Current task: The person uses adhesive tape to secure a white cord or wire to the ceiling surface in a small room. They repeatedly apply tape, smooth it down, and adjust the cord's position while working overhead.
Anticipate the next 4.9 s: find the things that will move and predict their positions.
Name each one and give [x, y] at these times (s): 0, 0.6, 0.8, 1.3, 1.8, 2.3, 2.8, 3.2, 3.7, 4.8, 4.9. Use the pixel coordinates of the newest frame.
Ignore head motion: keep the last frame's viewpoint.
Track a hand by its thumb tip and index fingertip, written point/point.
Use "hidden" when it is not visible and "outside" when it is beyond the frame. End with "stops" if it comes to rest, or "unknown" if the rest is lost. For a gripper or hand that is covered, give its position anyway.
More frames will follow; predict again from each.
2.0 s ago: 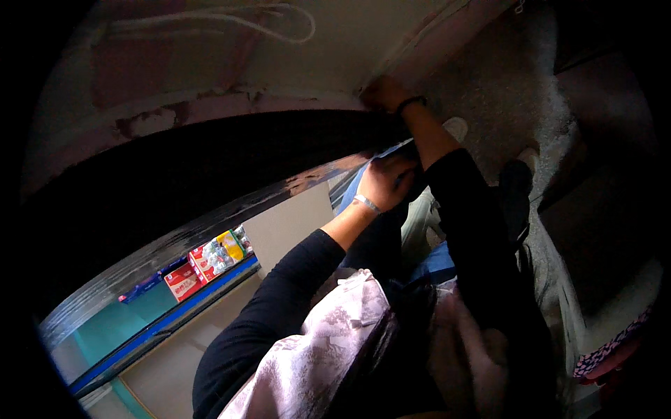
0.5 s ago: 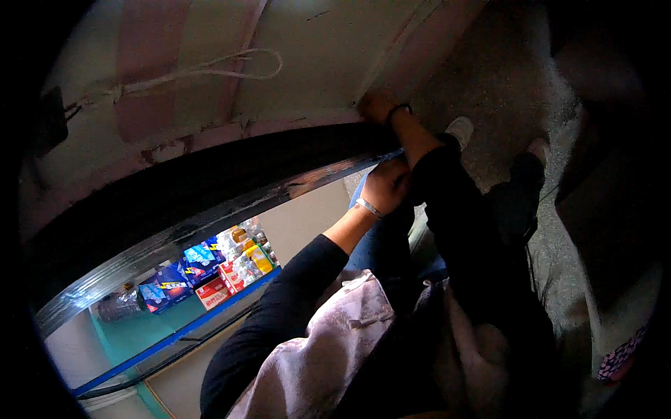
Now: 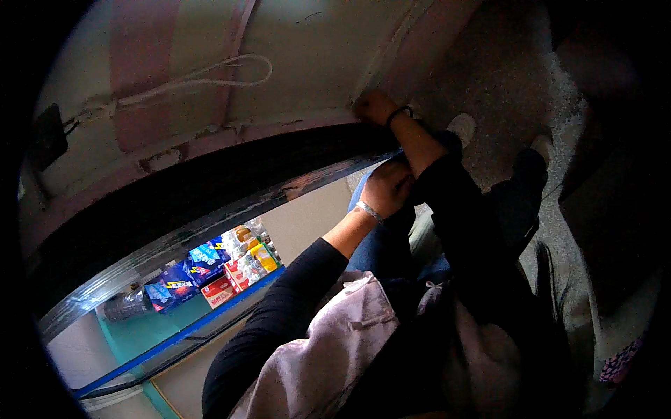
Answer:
white tape backing strip: hidden hidden hidden [438, 92] [587, 139] [584, 239] [545, 313] [539, 280] [599, 285] hidden hidden
left hand: [409, 182]/[410, 175] [407, 182]/[410, 175] [410, 182]/[413, 173] [409, 124]/[414, 117] [577, 128]/[579, 127] [603, 213]/[603, 220] [459, 344]/[475, 333] [468, 384]/[492, 379] [466, 300]/[496, 275] [506, 255]/[513, 242] [508, 250]/[515, 238]
right hand: [354, 113]/[359, 112] [354, 112]/[359, 108] [368, 98]/[373, 93] [446, 153]/[450, 147] [573, 277]/[575, 274] [523, 385]/[526, 385] [577, 382]/[583, 376] [427, 351]/[444, 325] [572, 390]/[584, 376] [466, 308]/[463, 307] [468, 309]/[466, 308]

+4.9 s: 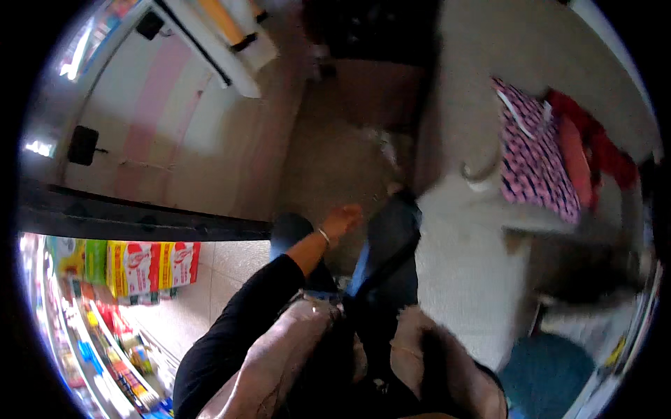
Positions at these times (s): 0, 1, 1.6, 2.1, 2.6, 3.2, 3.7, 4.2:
beige rectangular panel: [237, 344] [237, 344] [285, 376] [287, 363] [313, 341] [306, 177] [328, 164] [332, 189]
left hand: [356, 214]/[358, 208] [272, 302]/[268, 299] [277, 409]/[270, 416] [295, 404]/[294, 403] [327, 392]/[325, 395] [312, 270]/[308, 270] [329, 205]/[328, 208] [353, 316]/[344, 307]
right hand: [415, 315]/[414, 317] [456, 193]/[458, 190] [342, 222]/[331, 218] [332, 234]/[328, 231] [326, 251]/[321, 250] [325, 217]/[325, 216] [319, 192]/[326, 190] [322, 189]/[327, 184]

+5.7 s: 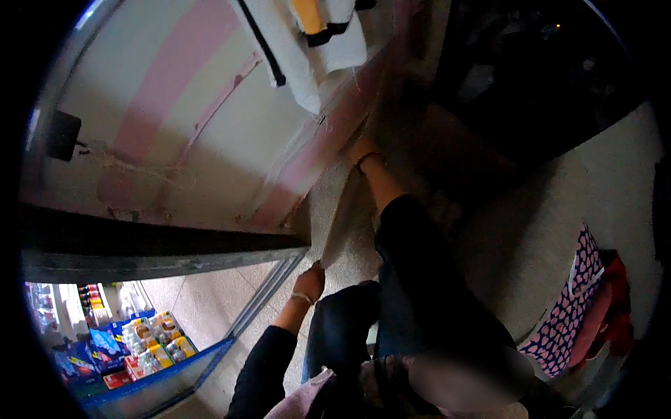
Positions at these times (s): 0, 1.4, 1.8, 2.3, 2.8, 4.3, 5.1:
beige rectangular panel: [349, 183] [333, 170] [321, 169] [320, 158] [327, 141] [334, 140] [329, 143]
left hand: [324, 270]/[323, 263] [276, 217]/[280, 202] [259, 211]/[259, 209] [246, 210]/[244, 204] [252, 211]/[251, 210] [258, 213]/[257, 214] [261, 216]/[260, 218]
right hand: [351, 140]/[362, 125] [370, 118]/[372, 116] [359, 131]/[354, 135] [317, 145]/[331, 138] [297, 139]/[323, 131] [301, 144]/[330, 131] [322, 112]/[358, 98]

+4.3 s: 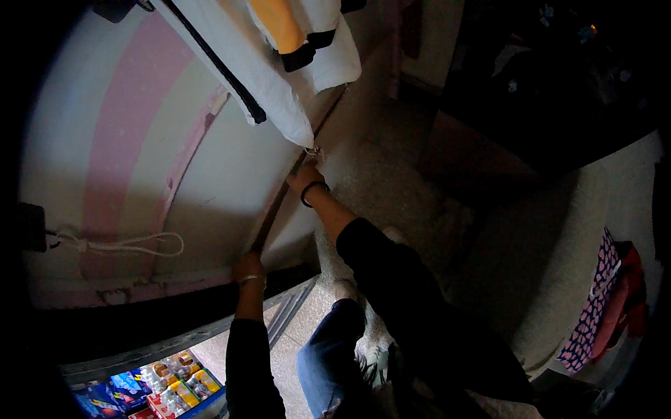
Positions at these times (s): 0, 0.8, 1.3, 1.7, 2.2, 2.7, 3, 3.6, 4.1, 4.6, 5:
beige rectangular panel: [323, 168] [319, 173] [313, 178] [326, 179] [327, 171] [327, 166] [324, 170] [330, 165] [323, 172] [317, 175] [313, 175]
left hand: [254, 260]/[253, 260] [258, 262]/[257, 264] [257, 264]/[254, 261] [259, 254]/[260, 257] [253, 236]/[252, 238] [286, 245]/[260, 229] [287, 240]/[261, 224] [279, 244]/[262, 227] [272, 256]/[253, 240] [269, 260]/[248, 241] [264, 260]/[251, 244]
right hand: [288, 177]/[317, 157] [305, 139]/[343, 117] [305, 140]/[334, 119] [315, 130]/[335, 111] [325, 110]/[337, 97] [334, 106]/[344, 98] [336, 104]/[343, 96] [329, 111]/[335, 106] [314, 130]/[322, 124] [310, 129]/[318, 122] [306, 130]/[314, 120]

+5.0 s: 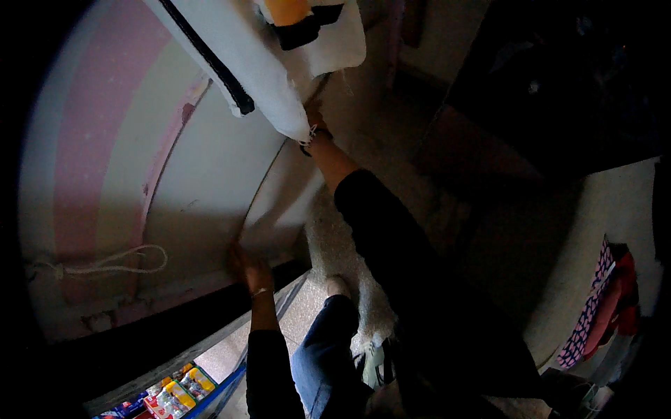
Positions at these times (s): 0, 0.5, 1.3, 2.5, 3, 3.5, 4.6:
beige rectangular panel: [304, 168] [300, 179] [320, 156] [308, 170] stops
left hand: [254, 258]/[241, 242] [277, 239]/[269, 213] [274, 196]/[283, 173] [287, 282]/[278, 258] [263, 261]/[248, 250] [282, 278]/[266, 258] [297, 229]/[291, 211]
right hand: [298, 121]/[307, 110] [300, 119]/[307, 104] [317, 218]/[320, 191] [303, 216]/[308, 194] [239, 254]/[241, 228] [262, 253]/[258, 230] [281, 178]/[294, 159]

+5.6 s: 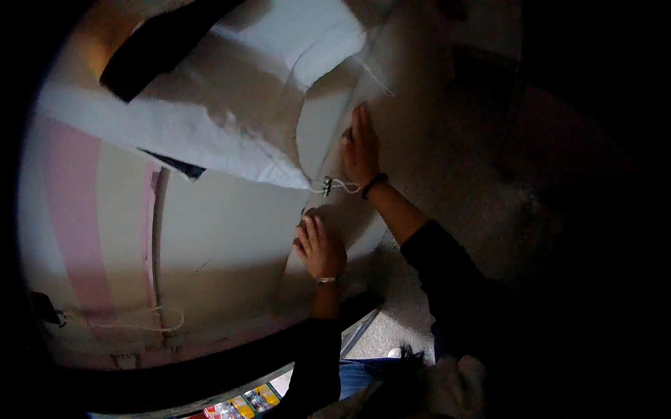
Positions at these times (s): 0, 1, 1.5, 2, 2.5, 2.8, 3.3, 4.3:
left hand: [335, 234]/[313, 216] [355, 205]/[345, 175] [355, 212]/[341, 182] [350, 213]/[341, 186] [364, 217]/[347, 186] [364, 232]/[342, 206] [360, 271]/[341, 260] [377, 275]/[365, 265]
right hand: [345, 135]/[359, 107] [389, 50]/[394, 34] [401, 23]/[401, 7] [378, 63]/[391, 45] [355, 125]/[361, 92] [341, 196]/[335, 160] [333, 261]/[318, 239] [307, 304]/[307, 299]

